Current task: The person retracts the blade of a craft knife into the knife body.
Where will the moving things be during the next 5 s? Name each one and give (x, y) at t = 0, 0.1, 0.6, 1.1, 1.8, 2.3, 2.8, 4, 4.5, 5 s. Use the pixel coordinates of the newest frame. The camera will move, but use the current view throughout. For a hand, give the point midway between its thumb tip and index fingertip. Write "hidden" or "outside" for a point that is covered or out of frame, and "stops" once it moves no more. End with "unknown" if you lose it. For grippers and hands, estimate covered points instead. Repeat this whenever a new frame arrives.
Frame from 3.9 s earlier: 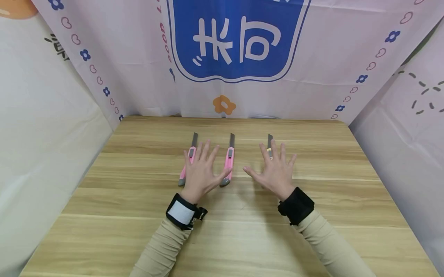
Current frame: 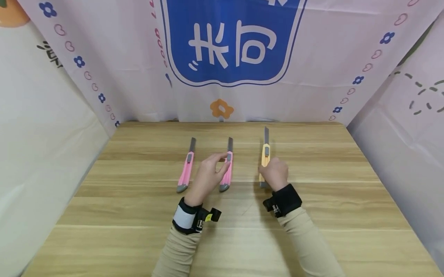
yellow craft knife: (265, 158) (264, 158) (259, 152) (255, 151) (250, 151) (250, 150) (258, 159) stops
left hand: (224, 159) (226, 159) (233, 160) (242, 167) (244, 173) (244, 174) (249, 183) stops
right hand: (257, 170) (257, 169) (251, 163) (247, 162) (242, 162) (244, 153) (251, 145) stops

